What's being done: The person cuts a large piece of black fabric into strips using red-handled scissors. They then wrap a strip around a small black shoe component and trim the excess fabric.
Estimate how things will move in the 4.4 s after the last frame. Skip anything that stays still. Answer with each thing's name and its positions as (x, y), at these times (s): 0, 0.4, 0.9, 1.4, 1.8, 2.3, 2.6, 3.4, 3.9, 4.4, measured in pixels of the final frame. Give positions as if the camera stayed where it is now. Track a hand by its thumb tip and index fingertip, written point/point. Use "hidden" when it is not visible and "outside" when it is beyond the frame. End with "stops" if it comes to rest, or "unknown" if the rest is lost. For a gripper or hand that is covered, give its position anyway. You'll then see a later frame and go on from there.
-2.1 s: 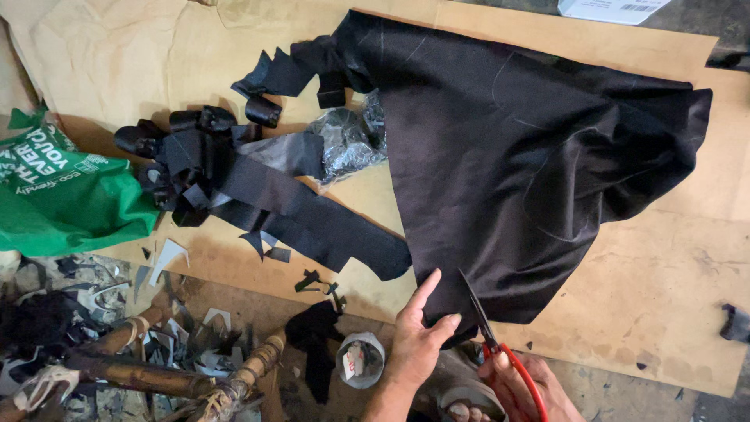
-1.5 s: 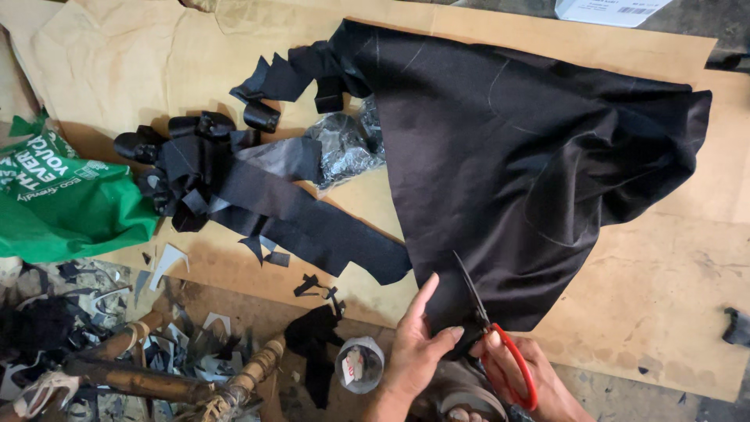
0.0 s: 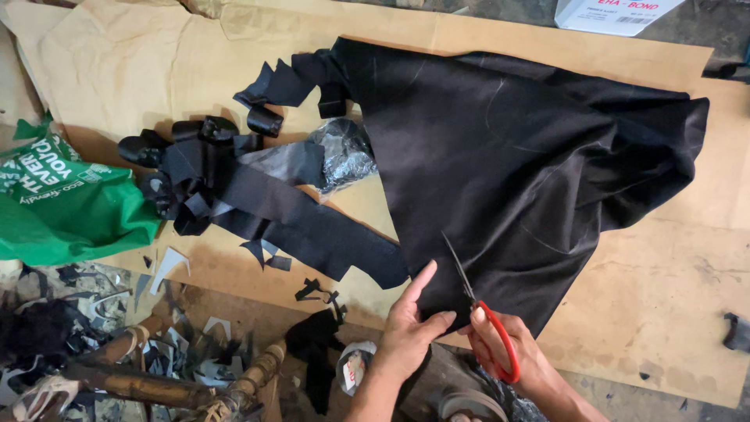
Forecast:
red-handled scissors: (478, 307) (471, 300) (466, 290) (469, 280) (471, 282) (462, 266) (463, 269) (458, 260) (457, 256) (449, 237)
left hand: (454, 316)/(440, 262) (436, 271)/(427, 228) (440, 281)/(425, 237) (447, 297)/(428, 243) (426, 242)/(417, 204) (431, 261)/(418, 212) (418, 234)/(407, 193) (419, 239)/(409, 190) (409, 214)/(391, 176) (416, 223)/(400, 177)
right hand: (476, 306)/(467, 340) (478, 303)/(460, 330) (471, 291)/(456, 322) (472, 282)/(460, 318) (475, 283)/(461, 315) (464, 266)/(454, 301) (472, 265)/(455, 303) (462, 258)/(451, 292) (461, 255)/(454, 291) (450, 237)/(447, 272)

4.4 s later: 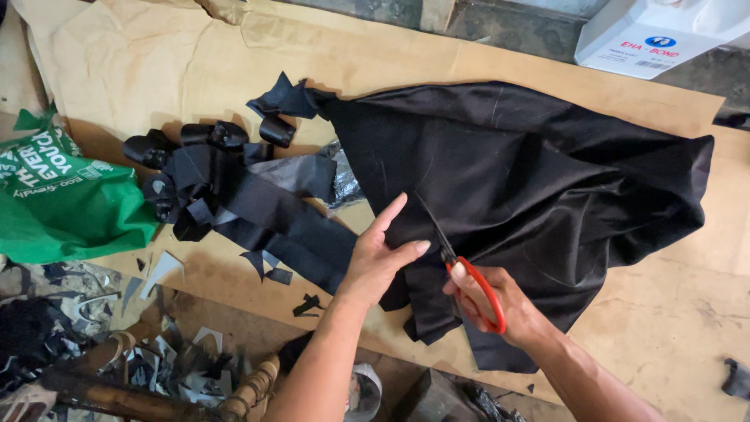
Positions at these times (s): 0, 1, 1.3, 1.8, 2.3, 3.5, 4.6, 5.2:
red-handled scissors: (456, 263) (452, 247) (444, 233) (441, 226) (441, 230) (425, 214) (458, 248) (441, 252)
large black fabric sheet: (521, 199) (528, 200) (529, 199) (531, 198) (534, 198) (537, 200) (546, 209) (550, 213)
black fabric strip: hidden hidden hidden hidden hidden hidden (364, 217) (369, 241)
left hand: (425, 247)/(410, 197) (409, 222)/(399, 181) (416, 228)/(404, 184) (408, 221)/(393, 178) (388, 197)/(370, 162) (384, 195)/(372, 161) (353, 220)/(353, 177) (364, 251)/(370, 188)
right hand: (459, 263)/(451, 297) (457, 248)/(445, 283) (449, 233)/(436, 266) (446, 228)/(432, 257) (445, 228)/(437, 261) (428, 215)/(421, 246) (466, 249)/(451, 280) (444, 268)/(435, 276)

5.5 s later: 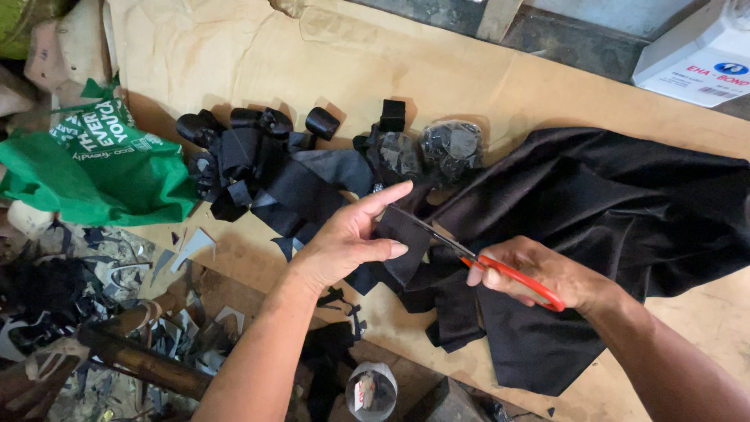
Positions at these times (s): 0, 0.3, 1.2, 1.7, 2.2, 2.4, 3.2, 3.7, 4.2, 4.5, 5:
red-handled scissors: (478, 259) (480, 264) (470, 265) (517, 233) (488, 259) (459, 261) (504, 175) (403, 218) hidden hidden outside
large black fabric sheet: (592, 232) (595, 231) (546, 232) (546, 232) (546, 232) (546, 232) (546, 232) (546, 232) (546, 232) hidden hidden
bunch of black fabric strips: (305, 197) (305, 197) (305, 197) (305, 197) (313, 228) (318, 230) hidden hidden hidden hidden hidden
black fabric strip: (404, 243) (405, 248) (408, 262) (382, 245) hidden hidden hidden hidden hidden hidden hidden
left hand: (400, 251)/(412, 185) (404, 258)/(394, 162) (406, 268)/(390, 166) (274, 160)/(250, 135) (283, 189)/(244, 171) (295, 195)/(258, 180) outside unknown
right hand: (484, 276)/(475, 287) (490, 282)/(475, 292) (478, 277)/(464, 296) (521, 244)/(497, 256) (478, 279)/(481, 276) (456, 290)/(450, 279) (500, 188)/(510, 175) (375, 248)/(396, 241) unknown

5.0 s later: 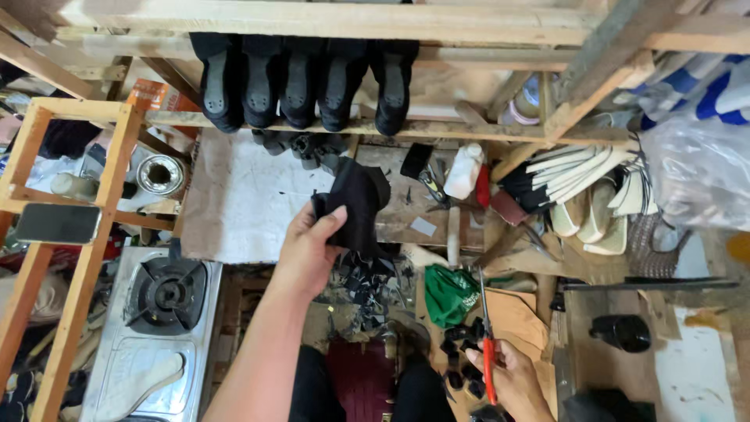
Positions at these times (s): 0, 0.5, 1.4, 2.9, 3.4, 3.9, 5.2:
red-handled scissors: (487, 342) (459, 263) (440, 209) (433, 223) stops
bunch of black fabric strips: (356, 205) (379, 186) (350, 226) (403, 189) stops
black fabric strip: hidden hidden hidden hidden hidden (442, 287) (379, 303)
small black shoe heel block: hidden hidden hidden (327, 152) (328, 153) (330, 155) (339, 276)
left hand: (342, 211)/(346, 200) (378, 189)/(384, 183) (324, 209)/(323, 208) (346, 177)/(343, 157) (348, 168)/(340, 158) (337, 164)/(333, 142) (344, 283)/(344, 267)
right hand: (472, 353)/(478, 349) (446, 270)/(454, 272) (443, 217)/(453, 206) unknown

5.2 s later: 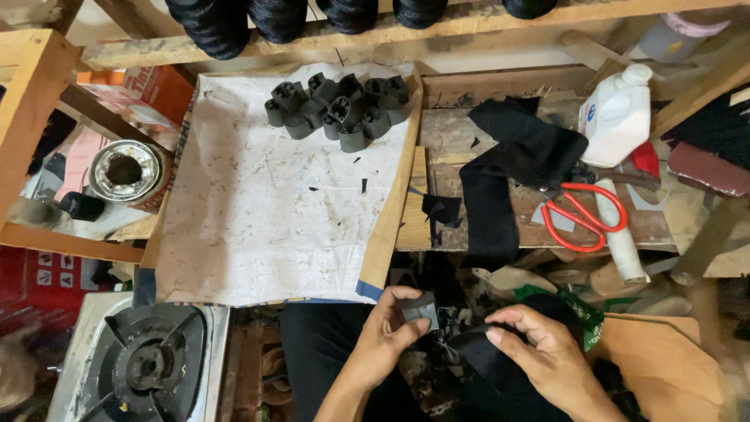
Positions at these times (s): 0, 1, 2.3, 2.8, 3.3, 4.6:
black fabric strip: (486, 355) (475, 375) (464, 368) (467, 367) (466, 366) (471, 379)
small black shoe heel block: (420, 313) (426, 331) (432, 343) stops
left hand: (426, 325)/(421, 297) (425, 345)/(427, 313) (434, 362)/(440, 317) (439, 366)/(443, 319) (446, 356)/(443, 320) (447, 358)/(436, 318)
right hand: (494, 335)/(490, 325) (469, 354)/(471, 351) (455, 345)/(465, 348) (458, 344)/(467, 347) (457, 343)/(466, 344) (475, 380)/(481, 364)

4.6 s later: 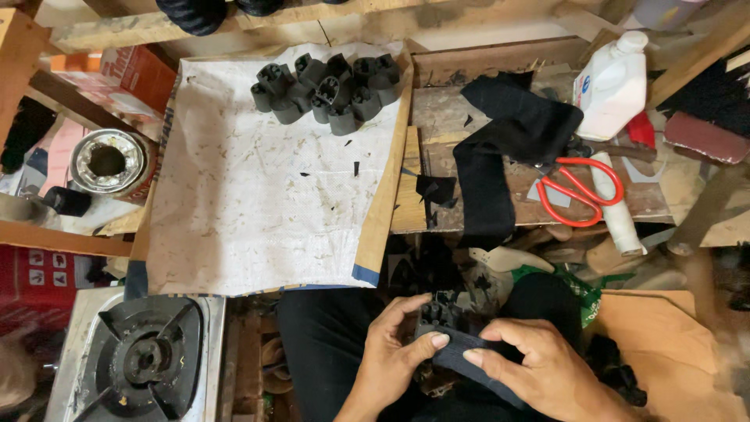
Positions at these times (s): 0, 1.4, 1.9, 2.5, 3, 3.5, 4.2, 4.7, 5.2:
black fabric strip: (471, 358) (468, 358) (464, 364) (454, 367) (466, 349) (477, 360) (468, 365) (460, 360) (466, 371)
small black shoe heel block: (435, 320) (438, 322) (442, 335) (449, 345) (445, 328) (442, 329) (442, 337) (434, 331) (433, 338)
left hand: (446, 338)/(434, 299) (448, 348)/(431, 299) (441, 364)/(439, 319) (434, 364)/(460, 330) (453, 356)/(444, 309) (448, 357)/(433, 320) (448, 377)/(442, 317) (444, 365)/(424, 319) (441, 374)/(422, 325)
right hand: (475, 358)/(480, 343) (476, 353)/(485, 343) (479, 351)/(487, 342) (472, 354)/(472, 340) (465, 349)/(469, 328) (497, 361)/(506, 342) (479, 360)/(489, 348) (484, 387)/(495, 375) (494, 375)/(510, 361)

